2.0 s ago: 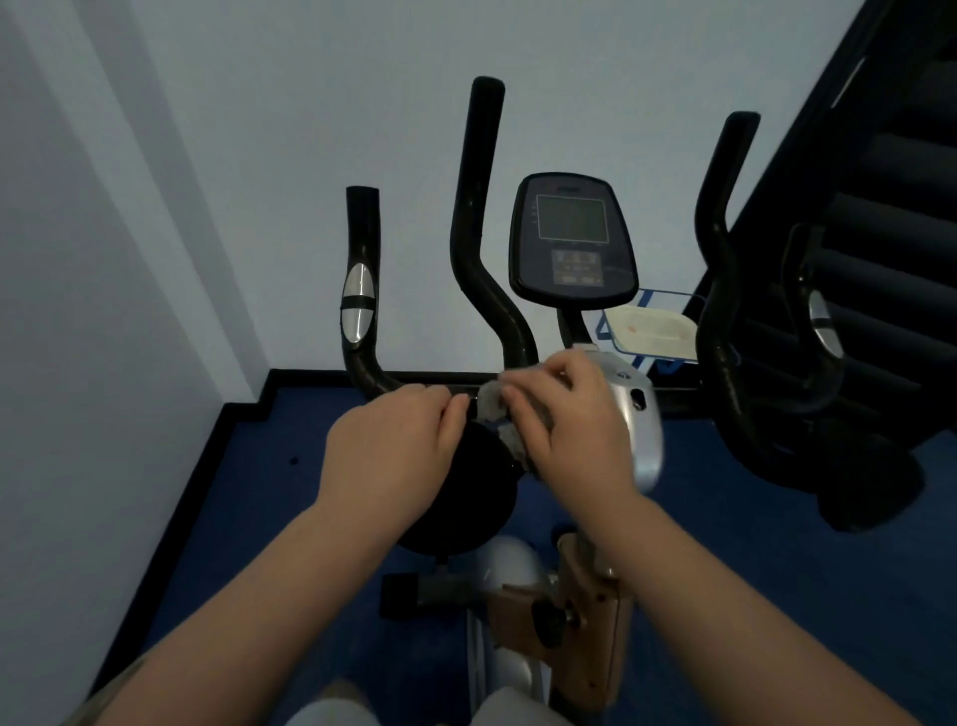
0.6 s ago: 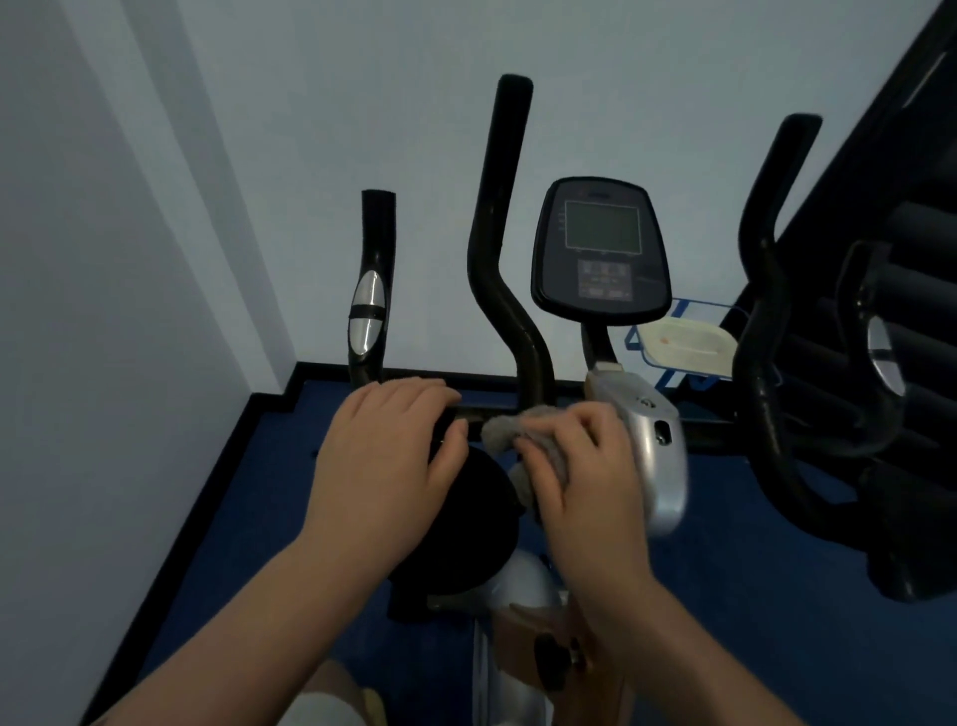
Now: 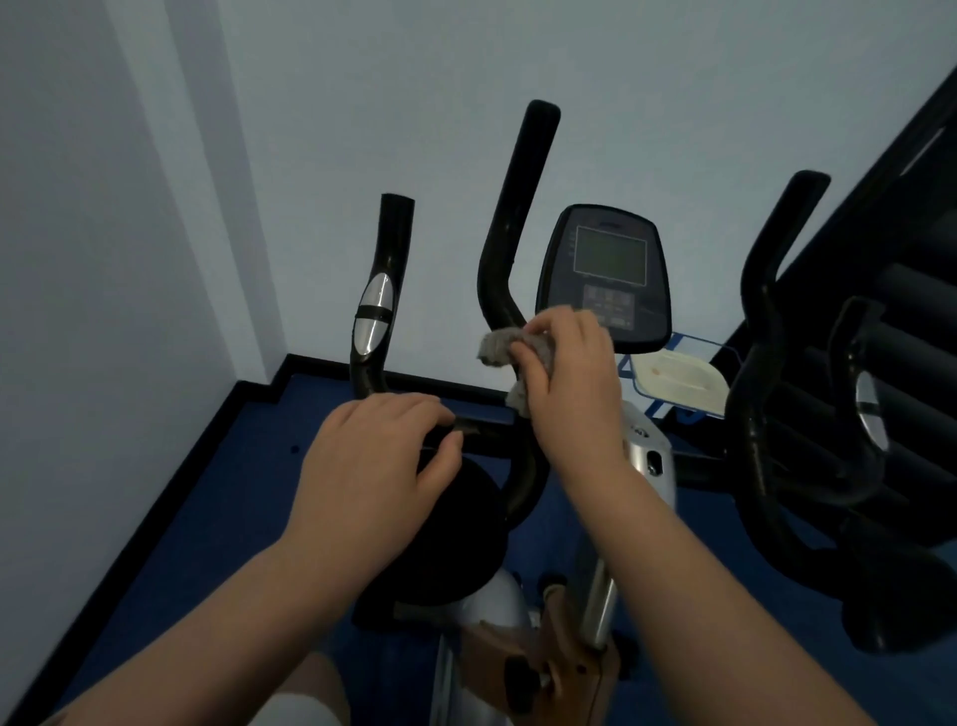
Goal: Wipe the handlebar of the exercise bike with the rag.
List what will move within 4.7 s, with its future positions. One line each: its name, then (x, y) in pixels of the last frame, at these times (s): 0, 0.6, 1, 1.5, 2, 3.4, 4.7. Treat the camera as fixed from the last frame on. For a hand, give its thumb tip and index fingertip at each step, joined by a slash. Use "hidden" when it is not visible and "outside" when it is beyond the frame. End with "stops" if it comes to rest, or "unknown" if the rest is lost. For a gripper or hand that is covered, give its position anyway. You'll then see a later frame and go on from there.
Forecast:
gray rag: (516, 356) (519, 403) (516, 380) (520, 434) (523, 487) (491, 330) (493, 221)
left hand: (455, 437)/(452, 430) (454, 441)/(451, 437) (455, 438)/(454, 439) (452, 436)/(449, 436) (451, 436)/(447, 437) (436, 276)/(445, 283) (431, 284)/(432, 288)
right hand: (519, 345)/(524, 339) (514, 394)/(522, 392) (513, 372)/(524, 373) (511, 425)/(528, 429) (505, 479)/(514, 485) (491, 318)/(501, 316) (483, 210)/(492, 207)

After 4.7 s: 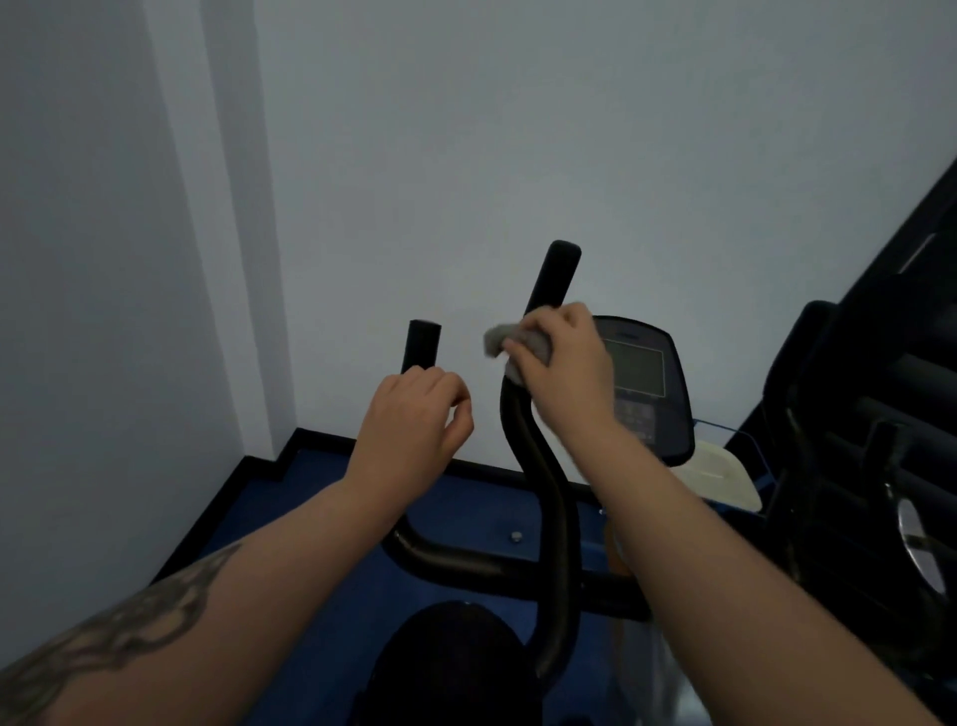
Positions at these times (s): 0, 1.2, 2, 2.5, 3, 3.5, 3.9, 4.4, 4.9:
gray rag: (517, 346) (557, 429) (545, 444) (542, 495) (557, 537) (564, 479) (523, 353) (530, 340) (542, 324)
right hand: (508, 336)/(517, 331) (548, 399)/(533, 388) (533, 475)/(537, 415) (542, 515)/(524, 480) (566, 554)/(546, 508) (574, 477)/(557, 453) (522, 365)/(516, 346) (539, 356)/(527, 329) (559, 340)/(555, 308)

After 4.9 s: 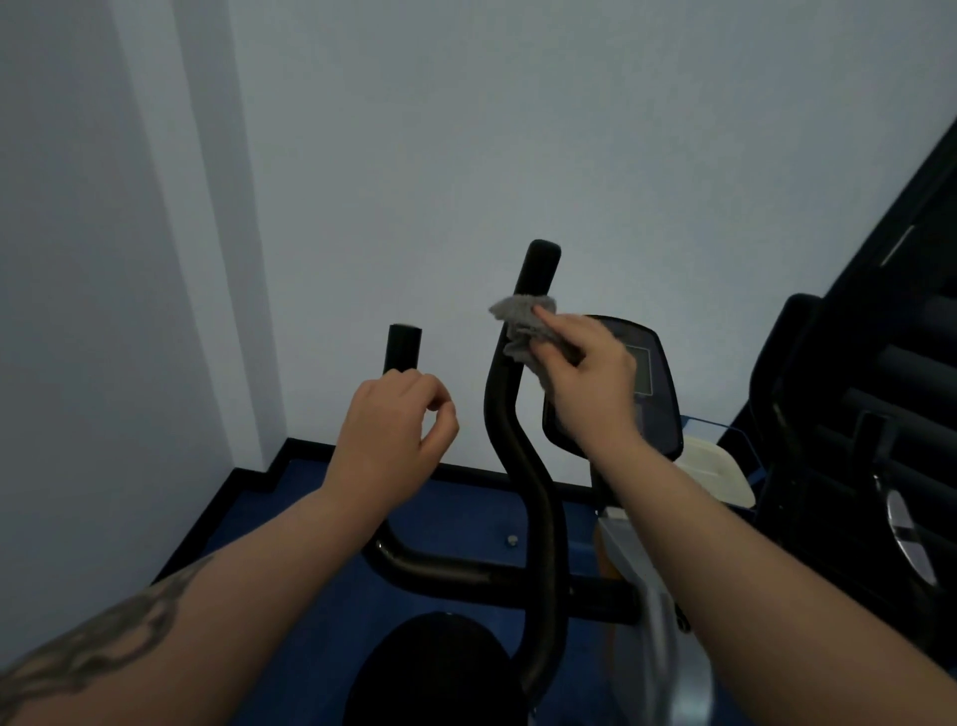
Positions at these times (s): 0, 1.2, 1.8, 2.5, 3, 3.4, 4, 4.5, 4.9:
gray rag: (523, 325) (510, 268) (484, 338) (483, 339) (490, 339) (509, 429) (504, 393) (498, 409) (496, 391)
right hand: (541, 340)/(536, 309) (510, 282)/(501, 279) (488, 351)/(484, 345) (486, 332)/(484, 321) (490, 334)/(484, 319) (508, 420)/(493, 402) (510, 395)/(504, 371) (506, 424)/(498, 393) (505, 405)/(499, 374)

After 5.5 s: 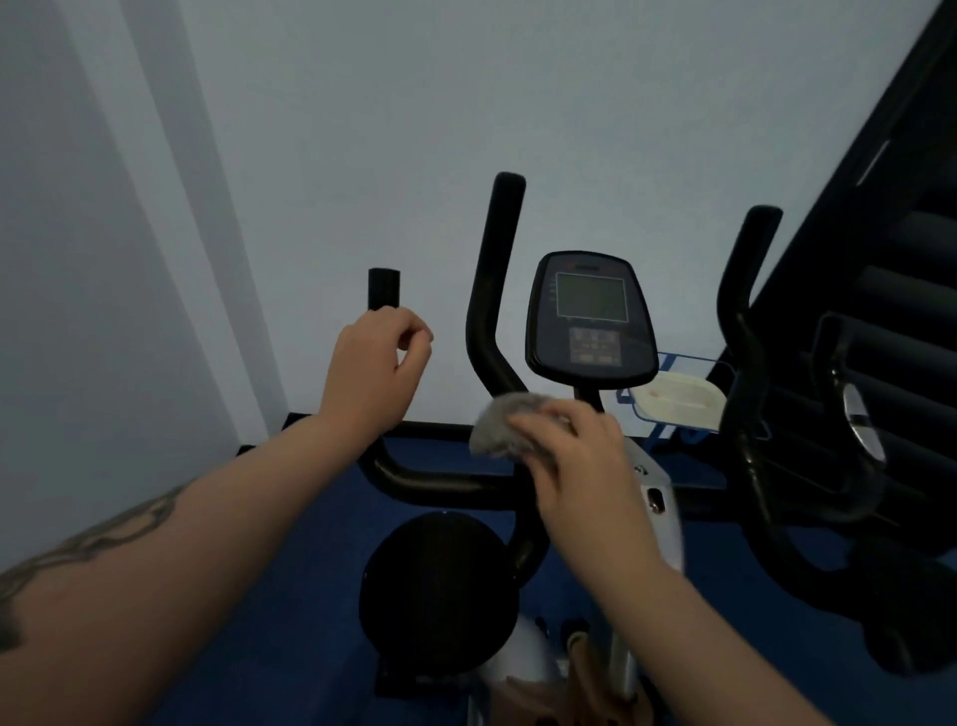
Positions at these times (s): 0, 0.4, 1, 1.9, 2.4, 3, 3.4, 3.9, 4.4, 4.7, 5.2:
gray rag: (510, 425) (520, 415) (533, 539) (541, 483) (570, 449) (628, 531) (628, 496) (616, 474) (604, 464) (595, 448) (577, 483)
left hand: (419, 330)/(427, 341) (488, 435)/(494, 436) (474, 478)/(480, 499) (472, 529)/(467, 551) (467, 530)/(469, 546) (464, 537)/(472, 547) (475, 516)/(469, 548) (470, 538)/(471, 551) stops
right hand: (523, 448)/(508, 412) (531, 440)/(525, 400) (525, 576)/(519, 525) (558, 522)/(558, 474) (593, 463)/(591, 449) (628, 560)/(633, 509) (628, 527)/(639, 482) (626, 465)/(624, 472) (605, 460)/(588, 453) (610, 441)/(609, 451) (578, 491)/(565, 472)

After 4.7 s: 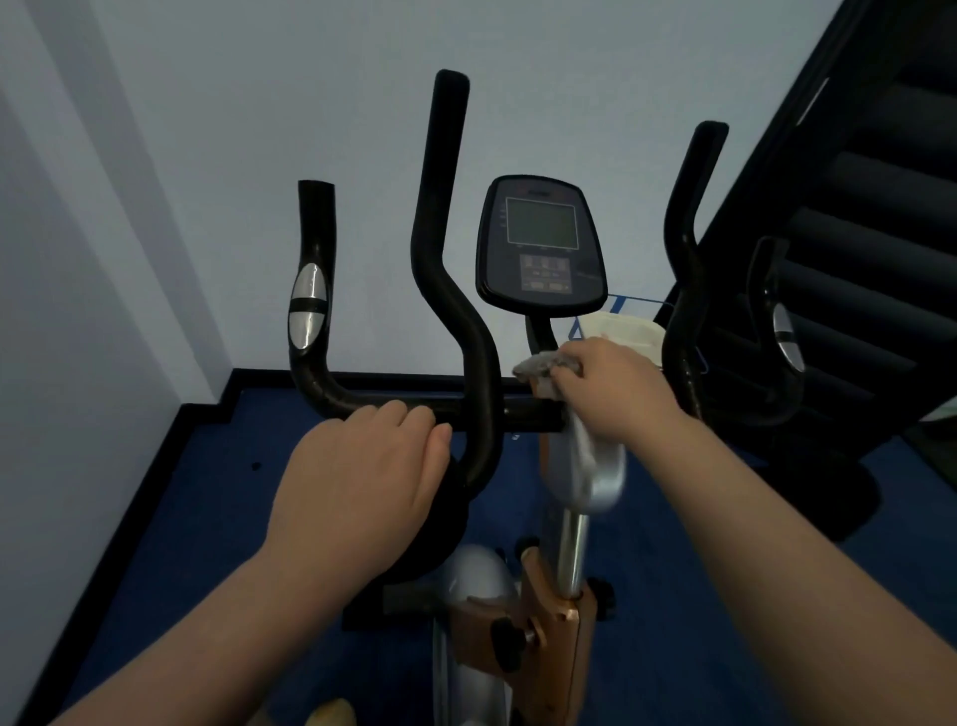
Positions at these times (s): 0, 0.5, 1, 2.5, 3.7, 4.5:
gray rag: (544, 370) (526, 400) (533, 390) (500, 347) (440, 399) (406, 403)
left hand: (418, 456)/(420, 461) (421, 453)/(419, 463) (420, 445)/(418, 462) (401, 425)/(423, 431) (347, 449)/(372, 429) (356, 453)/(377, 434)
right hand: (558, 362)/(558, 373) (527, 408)/(514, 391) (562, 415)/(545, 387) (493, 359)/(505, 325) (449, 416)/(433, 384) (407, 408)/(385, 371)

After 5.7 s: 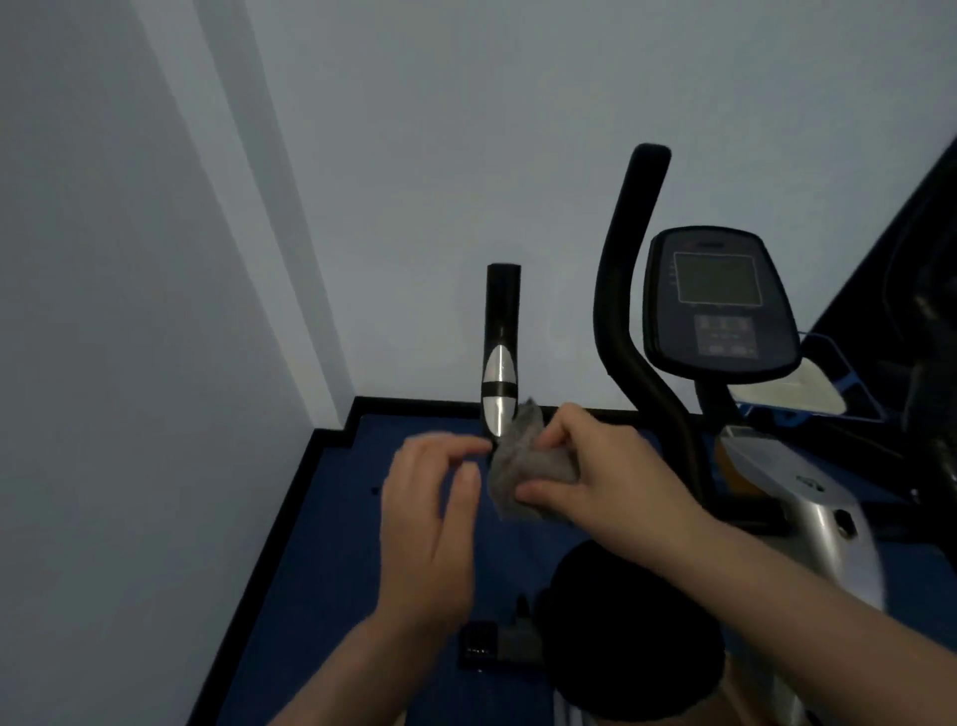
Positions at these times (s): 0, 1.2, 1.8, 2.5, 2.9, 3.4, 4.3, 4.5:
gray rag: (528, 464) (494, 320) (500, 390) (504, 315) (515, 339) (491, 299) (566, 314) (570, 332)
left hand: (465, 460)/(497, 445) (469, 276)/(511, 259) (468, 280)/(509, 257) (472, 263)/(506, 262) (477, 301)/(511, 252) (485, 252)/(483, 269) (531, 195)/(529, 222) (516, 332)/(556, 333)
right hand: (509, 492)/(539, 457) (487, 329)/(482, 285) (495, 388)/(502, 384) (492, 316)/(523, 334) (495, 324)/(521, 327) (501, 360)/(523, 317) (626, 322)/(631, 349) (653, 297)/(602, 299)

